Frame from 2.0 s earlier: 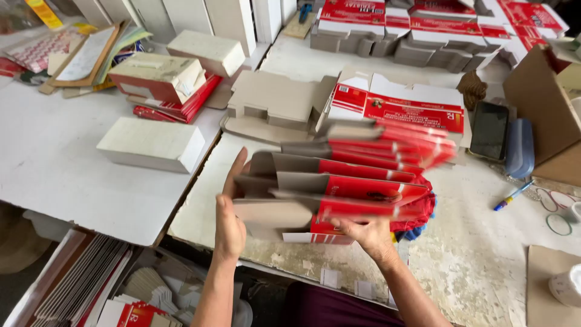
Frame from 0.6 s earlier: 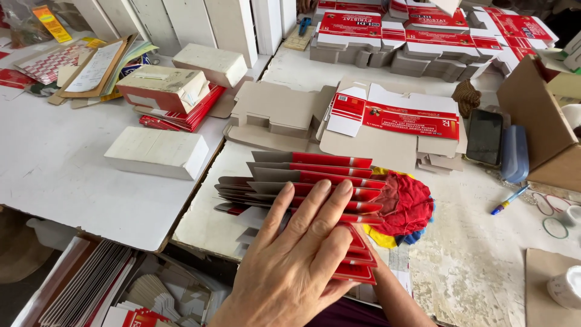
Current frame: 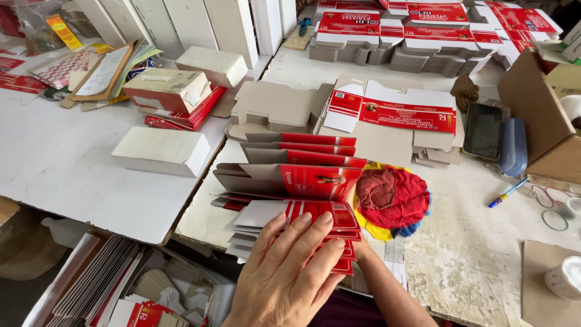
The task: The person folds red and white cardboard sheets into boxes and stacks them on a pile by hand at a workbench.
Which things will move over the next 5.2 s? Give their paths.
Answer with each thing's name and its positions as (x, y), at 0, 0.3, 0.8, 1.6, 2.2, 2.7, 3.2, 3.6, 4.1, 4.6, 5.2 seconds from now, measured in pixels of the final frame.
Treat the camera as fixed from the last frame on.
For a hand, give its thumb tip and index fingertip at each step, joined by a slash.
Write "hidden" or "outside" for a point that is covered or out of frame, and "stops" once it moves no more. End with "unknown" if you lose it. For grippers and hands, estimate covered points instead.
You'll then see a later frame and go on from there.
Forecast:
bundle of folded red and white cartons: (295, 195) (288, 201) (293, 185) (295, 219) (241, 198) stops
red and white carton sheet: (388, 118) (388, 118) (388, 118) (388, 118) (331, 209) (341, 203) (343, 195) (303, 192) (293, 196) (295, 182) (318, 199)
left hand: (343, 272)/(335, 241) (331, 272)/(336, 222) (305, 190)/(289, 149) (257, 196)/(265, 176) (272, 198)/(265, 164) (294, 198)/(284, 169) (286, 176)/(288, 180) (261, 155)/(283, 162) (255, 180)/(254, 171) (254, 183)/(241, 163) (281, 218)/(261, 183)
right hand: (326, 223)/(320, 213) (317, 214)/(329, 183) (311, 218)/(341, 143) (392, 139)/(380, 114) (409, 198)/(447, 160) (419, 179)/(448, 138) (414, 155)/(439, 123) (350, 171)/(384, 150) (333, 200)/(354, 158) (340, 184)/(368, 143) outside

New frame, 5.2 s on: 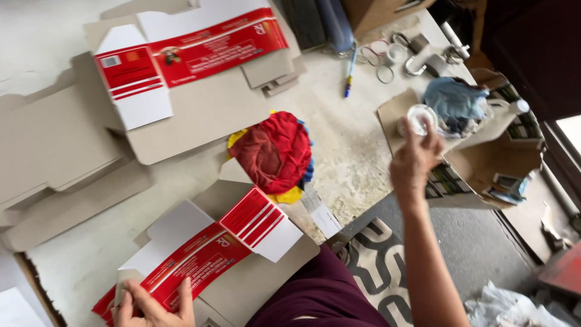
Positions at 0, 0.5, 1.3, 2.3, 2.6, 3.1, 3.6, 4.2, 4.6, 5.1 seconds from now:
bundle of folded red and white cartons: (105, 307) (105, 307) (105, 307) (105, 307) (105, 307) (105, 307) (105, 307) (105, 307) (195, 279) (170, 295)
red and white carton sheet: (216, 256) (218, 262) (208, 270) (207, 293) (200, 291) (206, 302) (209, 306) (188, 284) (199, 287) hidden
left hand: (186, 279)/(128, 280) (188, 283)/(127, 283) (190, 287)/(126, 292) (182, 290)/(154, 283) (141, 262)/(110, 239) (210, 304)/(195, 306) (199, 303)/(185, 308) (142, 291)/(134, 295) (179, 291)/(143, 265) outside/(92, 308)
right hand: (411, 145)/(405, 120) (383, 153)/(385, 131) (260, 188)/(246, 189) (229, 223)/(245, 182) (220, 226)/(235, 178) (213, 296)/(151, 246) (182, 238)/(109, 215) (194, 216)/(159, 206) (210, 274)/(153, 233) (204, 300)/(112, 245)

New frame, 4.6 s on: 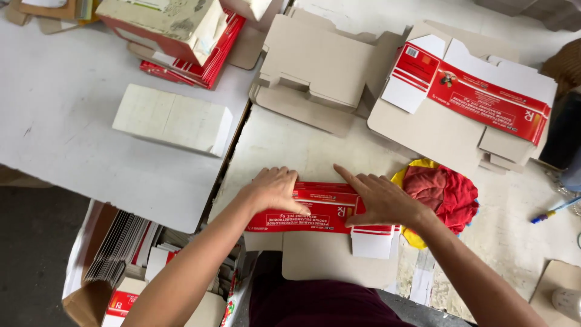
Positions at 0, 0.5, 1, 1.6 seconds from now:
bundle of folded red and white cartons: (320, 218) (348, 221) (363, 243) (345, 230)
left hand: (308, 215)/(295, 176) (316, 253)/(307, 175) (347, 254)/(328, 233) (314, 232)/(302, 209)
right hand: (346, 226)/(338, 165) (370, 241)/(376, 154) (332, 223)/(326, 188) (353, 251)/(357, 178)

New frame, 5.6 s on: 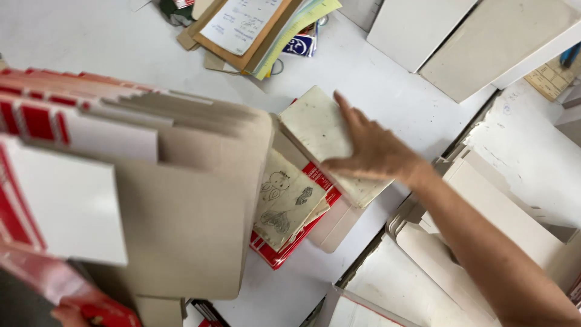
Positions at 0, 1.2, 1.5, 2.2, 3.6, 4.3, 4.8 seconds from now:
bundle of folded red and white cartons: (127, 191) (163, 143) (257, 149) (292, 178) (281, 178) (269, 203) (304, 166)
small off-white block: (334, 145) (513, 298) (513, 298) (513, 298) (502, 235) (223, 169) (270, 165)
worn cream and orange box: (286, 198) hidden hidden (480, 80) (335, 109) stops
left hand: outside/(81, 295) (105, 276)/(118, 237) (167, 227)/(184, 211) (224, 199)/(218, 193) (206, 198)/(207, 179) (189, 197)/(185, 179) outside/(352, 286)
right hand: (318, 169)/(338, 93) (271, 214)/(275, 174) (307, 173)/(308, 154) (543, 106)/(549, 84) (477, 254)/outside (221, 212)/(230, 137) outside

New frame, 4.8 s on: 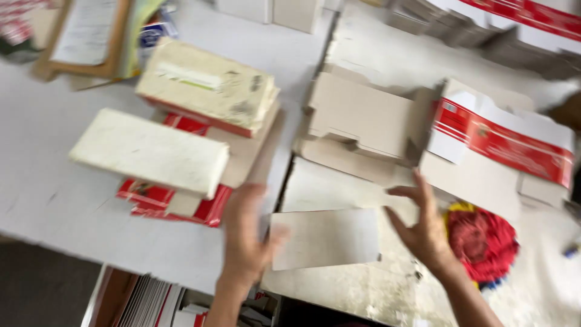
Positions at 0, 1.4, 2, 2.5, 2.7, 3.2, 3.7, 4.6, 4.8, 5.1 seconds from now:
red and white carton sheet: (495, 154) (495, 154) (492, 140) (447, 180) (443, 196) (486, 319) outside outside outside outside
red, yellow and blue cloth pad: (481, 245) outside (550, 247) (563, 257) stops
left hand: (287, 227)/(259, 188) (405, 235)/(401, 209) (417, 163)/(409, 158) (378, 249)/(380, 238) (399, 238)/(380, 213) (434, 323)/(446, 292) (463, 316)/(464, 299) (435, 319)/(420, 277) (442, 324)/(426, 277) (424, 303)/(433, 280)
right hand: (386, 211)/(420, 171) outside (524, 260)/(562, 227) (545, 202)/outside (547, 218)/outside outside outside outside outside outside

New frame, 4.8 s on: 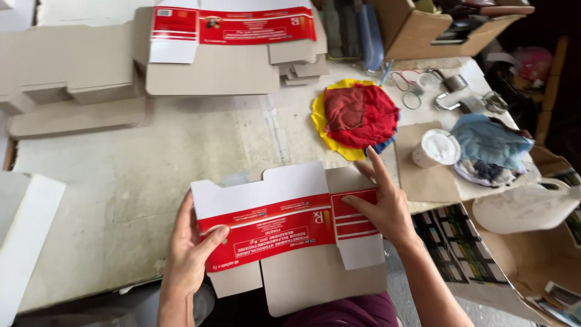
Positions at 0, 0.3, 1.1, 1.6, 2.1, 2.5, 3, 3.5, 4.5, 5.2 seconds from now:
red and white carton sheet: (290, 236) (305, 224) (301, 230) (301, 232) (293, 236) (282, 237) (282, 242) (302, 250) (260, 239) (324, 242)
red and white carton sheet: (231, 38) (231, 38) (231, 38) (231, 38) (231, 38) (231, 38) (231, 38) (231, 38) (239, 34) (273, 215)
left hand: (224, 228)/(202, 191) (232, 221)/(224, 192) (270, 238)/(229, 201) (274, 241)/(228, 210) (275, 239)/(233, 219) (260, 182)/(264, 138) (282, 223)/(276, 219) (311, 225)/(301, 221) (284, 226)/(254, 183) (274, 226)/(248, 191)
right hand: (345, 199)/(369, 146) (357, 185)/(369, 148) (376, 177)/(354, 165) (337, 173)/(323, 160) (272, 203)/(236, 198) (329, 187)/(363, 140) (315, 225)/(290, 162) (297, 195)/(274, 147) (193, 82)/(167, 22) (261, 277)/(209, 257)

